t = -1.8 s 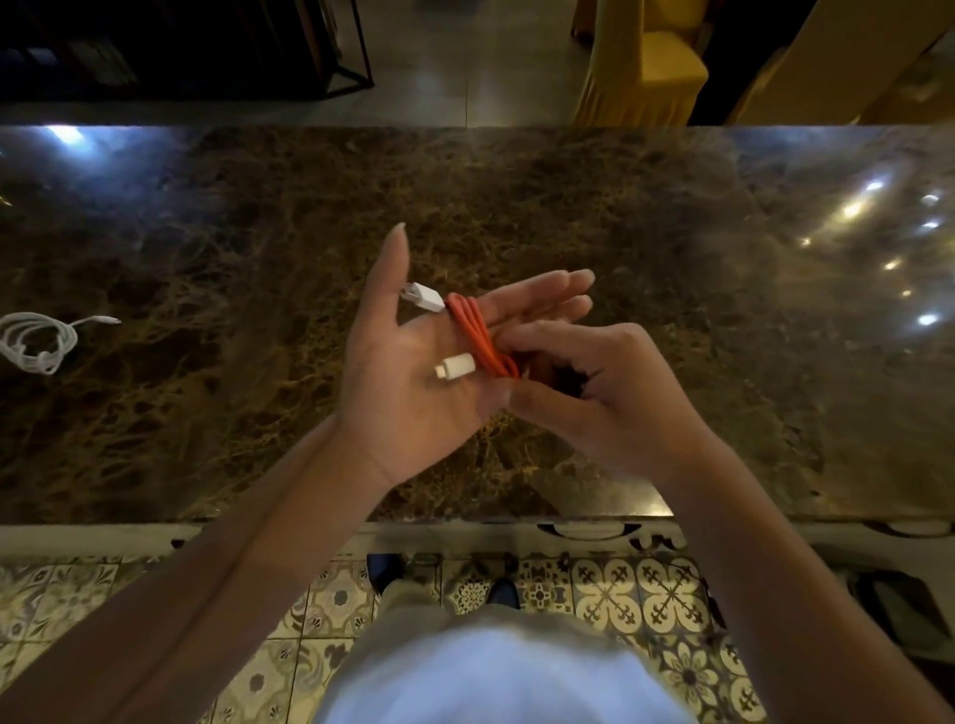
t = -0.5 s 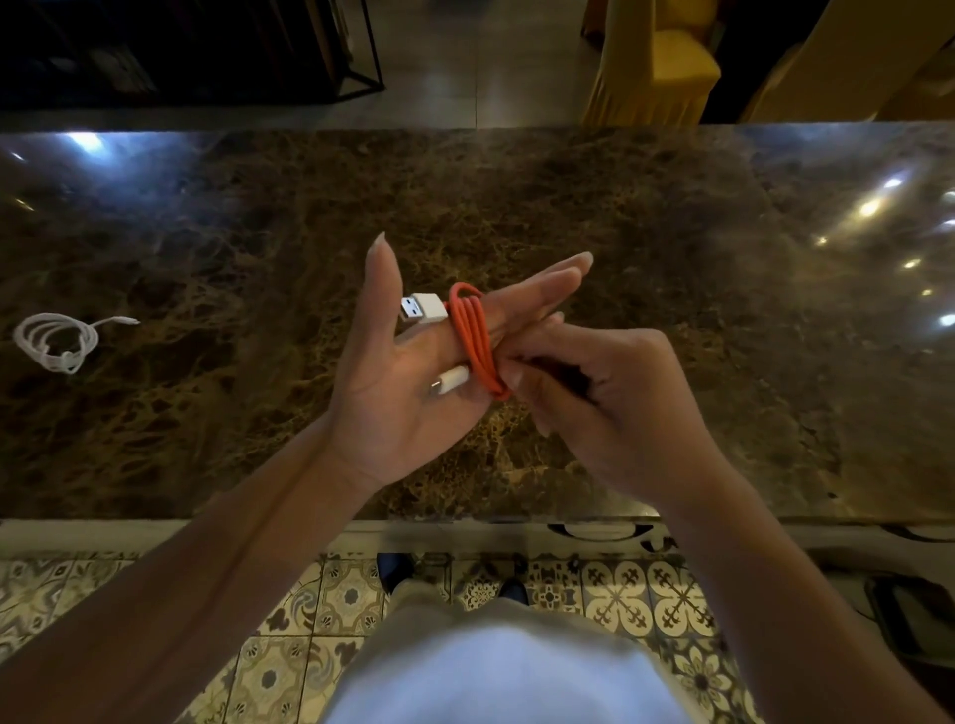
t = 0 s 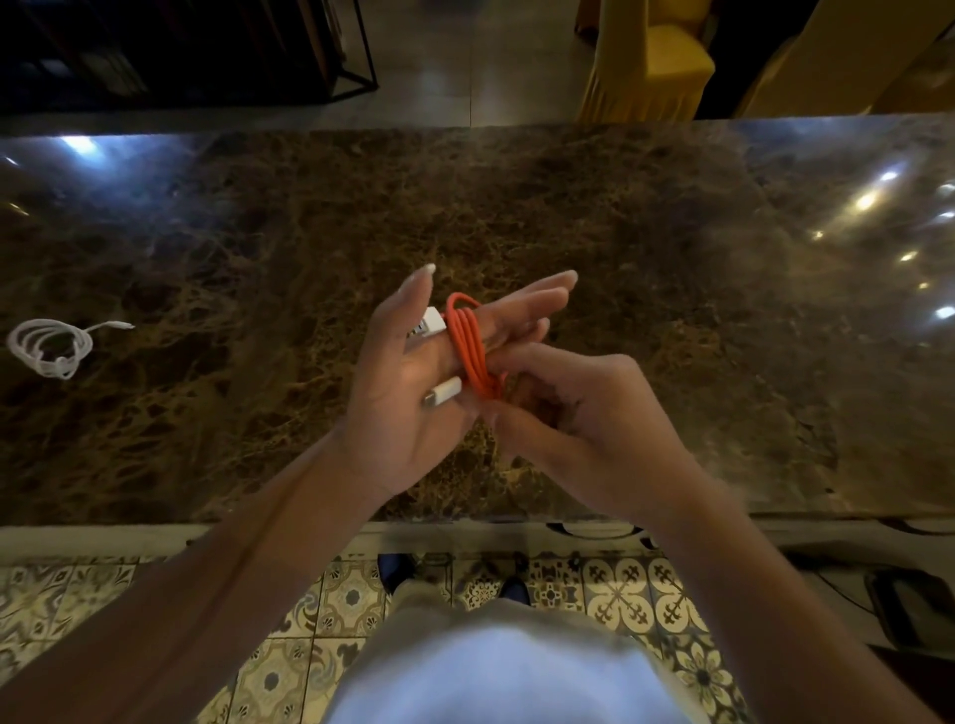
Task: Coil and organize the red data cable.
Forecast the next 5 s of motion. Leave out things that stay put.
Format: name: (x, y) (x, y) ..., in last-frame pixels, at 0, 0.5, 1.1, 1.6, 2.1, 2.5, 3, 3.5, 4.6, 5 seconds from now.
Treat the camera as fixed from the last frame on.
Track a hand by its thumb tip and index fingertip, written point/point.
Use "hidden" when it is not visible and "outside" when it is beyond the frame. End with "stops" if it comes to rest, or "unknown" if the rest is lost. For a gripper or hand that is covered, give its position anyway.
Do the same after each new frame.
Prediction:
red data cable: (473, 348) (494, 375) (477, 422) (492, 448) (512, 410) (502, 367) (479, 345) (491, 344) (547, 445) (546, 457)
left hand: (456, 279)/(557, 310) (460, 271)/(582, 337) (489, 330)/(542, 434) (506, 338)/(581, 509) (528, 320)/(580, 448) (453, 301)/(549, 333) (450, 302)/(542, 341) (467, 301)/(529, 311) (575, 408)/(612, 417) (579, 421)/(635, 438)
right hand: (490, 400)/(477, 374) (623, 290)/(597, 280) (489, 360)/(474, 383) (512, 388)/(515, 410) (536, 368)/(535, 373) (498, 392)/(499, 347) (502, 380)/(490, 369) (525, 368)/(527, 367) (537, 368)/(514, 401) unknown

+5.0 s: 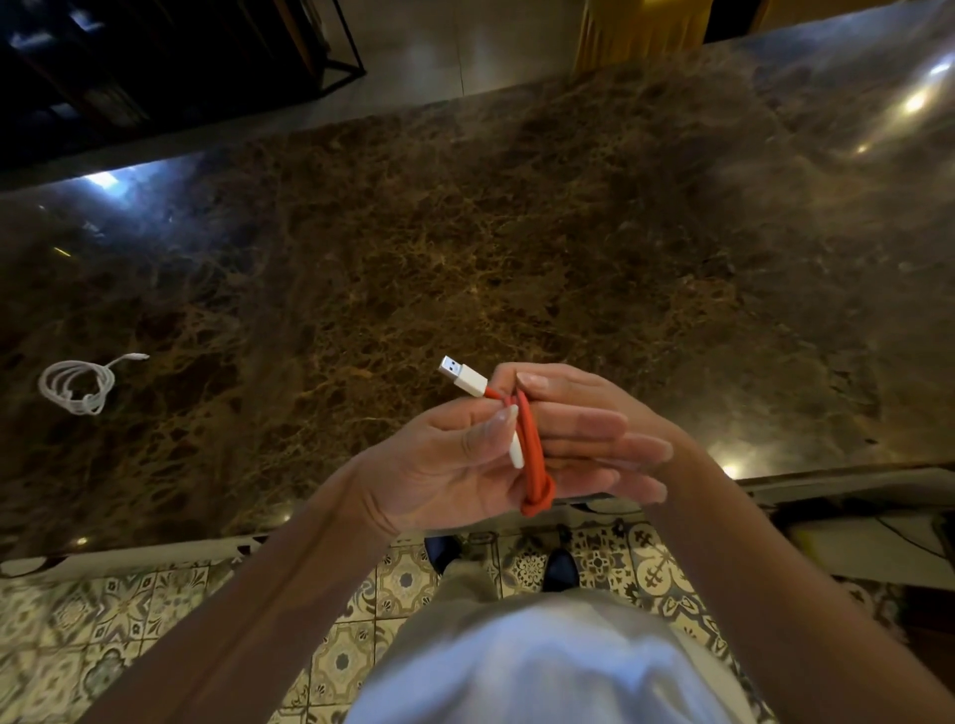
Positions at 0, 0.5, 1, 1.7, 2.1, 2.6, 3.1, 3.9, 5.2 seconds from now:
red data cable: (531, 451) (519, 439) (562, 382) (514, 379) (487, 383) (459, 372) (438, 369) (445, 395) (442, 391)
left hand: (558, 411)/(627, 419) (541, 401)/(601, 425) (478, 354)/(497, 417) (486, 371)/(495, 399) (461, 369)/(472, 376) (411, 346)/(430, 355) (397, 346)/(404, 345) (416, 363)/(415, 365) (418, 382)/(401, 378)

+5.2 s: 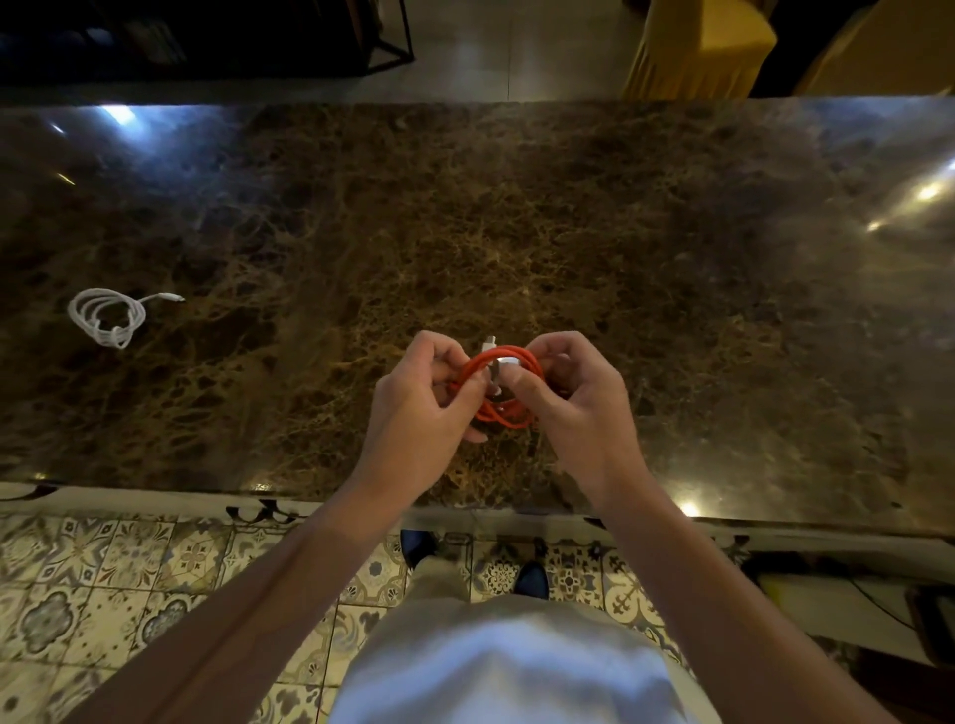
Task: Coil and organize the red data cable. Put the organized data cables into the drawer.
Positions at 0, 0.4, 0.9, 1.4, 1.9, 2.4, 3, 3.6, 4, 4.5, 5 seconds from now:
red data cable: (501, 385) (411, 371) (207, 355) (162, 349) stops
white drawer with dark handle: (604, 527) (604, 527) (604, 527) (604, 527) (604, 527) (604, 527) (604, 527) (604, 527) (622, 507) (626, 544) (638, 644)
left hand: (481, 372)/(468, 365) (388, 359)/(372, 342) (173, 340)/(156, 335) (124, 337)/(113, 345) (115, 343)/(101, 342) (100, 344)/(83, 331) (322, 355)/(323, 324) (553, 553)/(538, 482) (581, 507)/(566, 434) (574, 502)/(567, 433) (575, 502)/(566, 433)
right hand: (509, 370)/(522, 358) (428, 351)/(429, 344) (213, 332)/(220, 321) (158, 324)/(172, 311) (154, 329)/(165, 302) (145, 312)/(155, 278) (374, 366)/(401, 321) (682, 589)/(690, 541) (620, 584)/(646, 526) (624, 646)/(644, 578) outside/(661, 702)

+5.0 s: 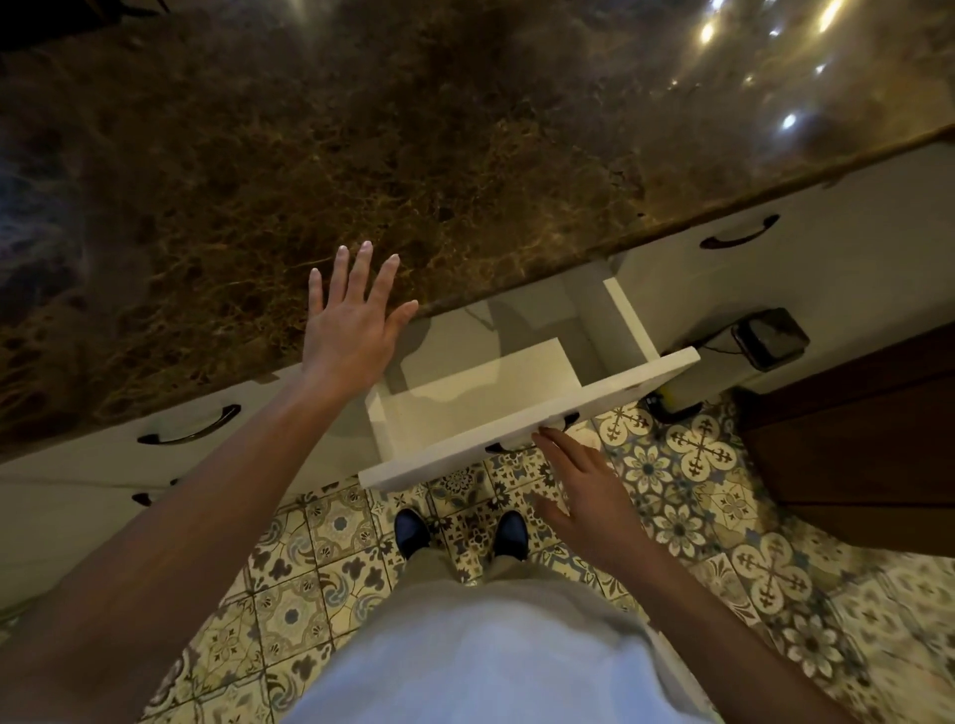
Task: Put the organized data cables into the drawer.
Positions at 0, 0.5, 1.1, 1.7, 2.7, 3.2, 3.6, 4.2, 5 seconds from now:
red data cable: outside outside outside outside (133, 255) (485, 326) (534, 345) (533, 365) (533, 354)
white data cable: outside outside outside outside outside (368, 335) (452, 379) (460, 384) (450, 363)
left hand: (406, 301)/(386, 256) (297, 303)/(292, 273) outside outside outside (348, 334)/(353, 330) (443, 374)/(445, 373) (455, 386)/(454, 389) (433, 355)/(441, 343)
right hand: (531, 492)/(537, 434) (462, 407)/(458, 397) (9, 317)/(22, 281) outside (189, 247)/(198, 247) (519, 320)/(516, 315) (554, 337)/(558, 329) (559, 361)/(556, 364) (542, 346)/(550, 335)

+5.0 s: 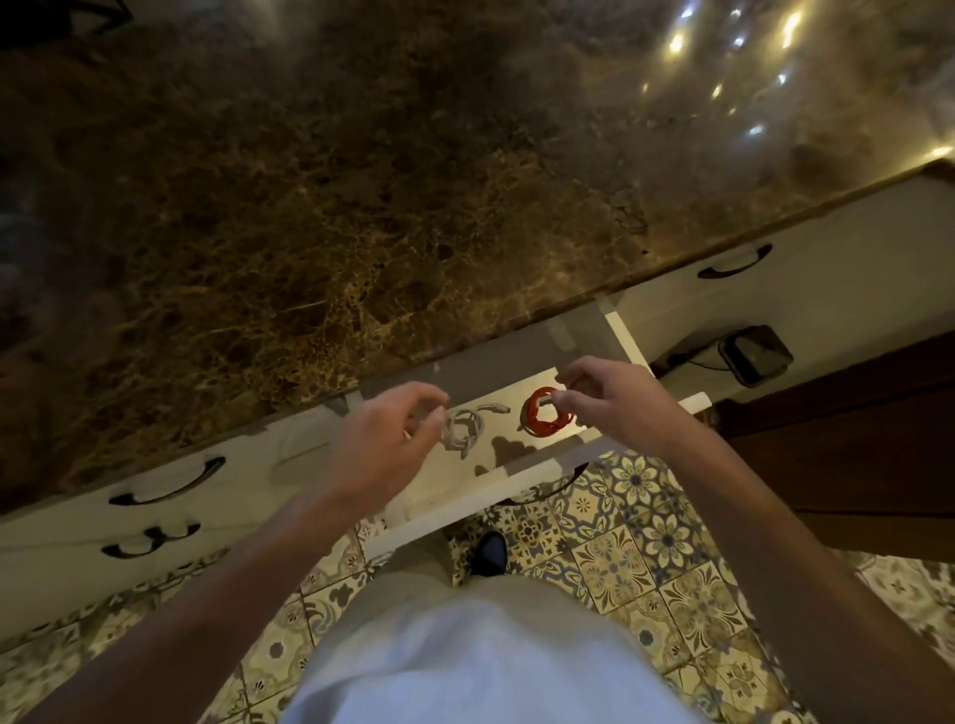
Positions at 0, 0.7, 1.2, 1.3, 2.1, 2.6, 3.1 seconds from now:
white drawer with dark handle: (540, 476) (539, 468) (526, 445) (522, 432) (497, 369) (486, 361) (486, 361)
left hand: (439, 409)/(446, 393) (376, 376)/(361, 330) (382, 346)/(368, 300) stops
right hand: (550, 392)/(556, 377) (578, 485)/(579, 452) (565, 467)/(565, 439) (554, 471)/(570, 423) (472, 410)/(528, 356) (447, 374)/(507, 336) (458, 382)/(507, 341)

